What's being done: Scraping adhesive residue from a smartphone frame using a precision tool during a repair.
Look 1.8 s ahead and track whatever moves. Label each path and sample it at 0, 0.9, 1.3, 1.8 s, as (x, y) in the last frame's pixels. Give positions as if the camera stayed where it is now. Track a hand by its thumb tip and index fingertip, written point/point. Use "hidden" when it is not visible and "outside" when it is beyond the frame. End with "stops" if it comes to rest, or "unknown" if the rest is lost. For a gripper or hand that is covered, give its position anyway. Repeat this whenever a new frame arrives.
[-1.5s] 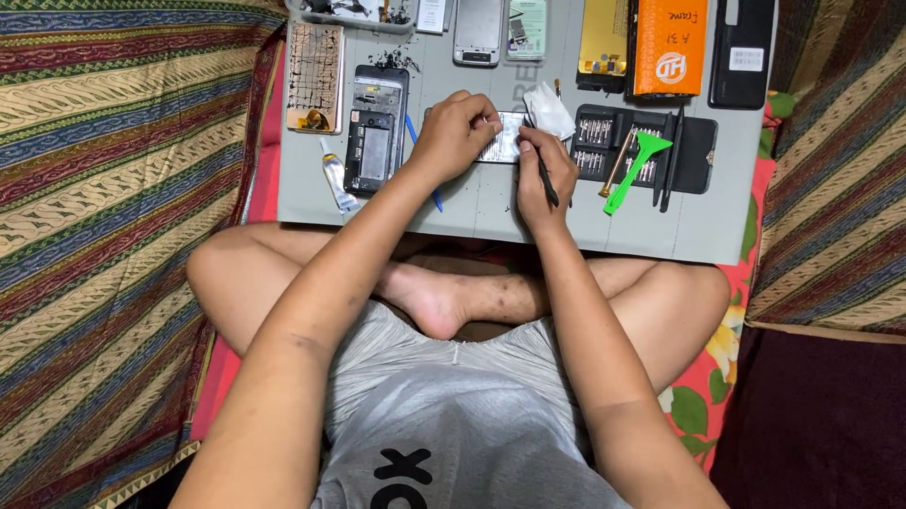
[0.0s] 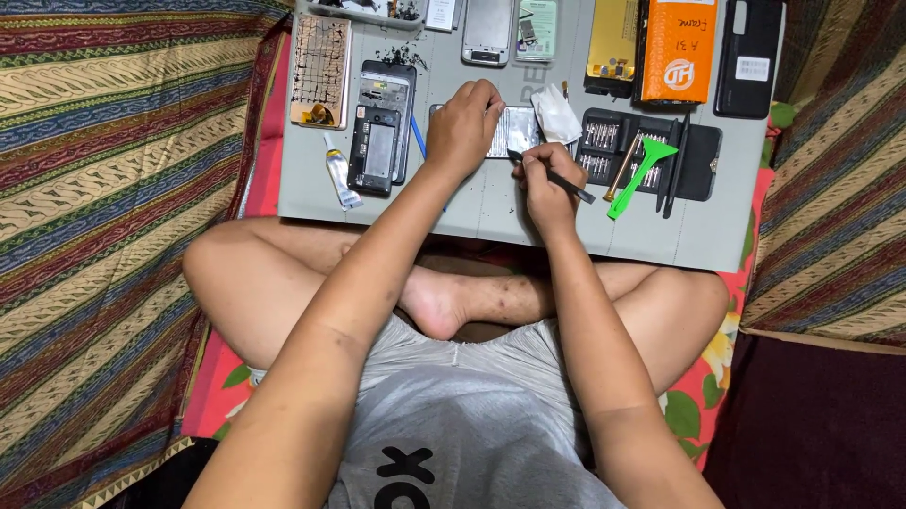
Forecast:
left hand: (497, 105)/(489, 105) (493, 95)/(485, 96) (490, 93)/(483, 92) (485, 90)/(482, 89)

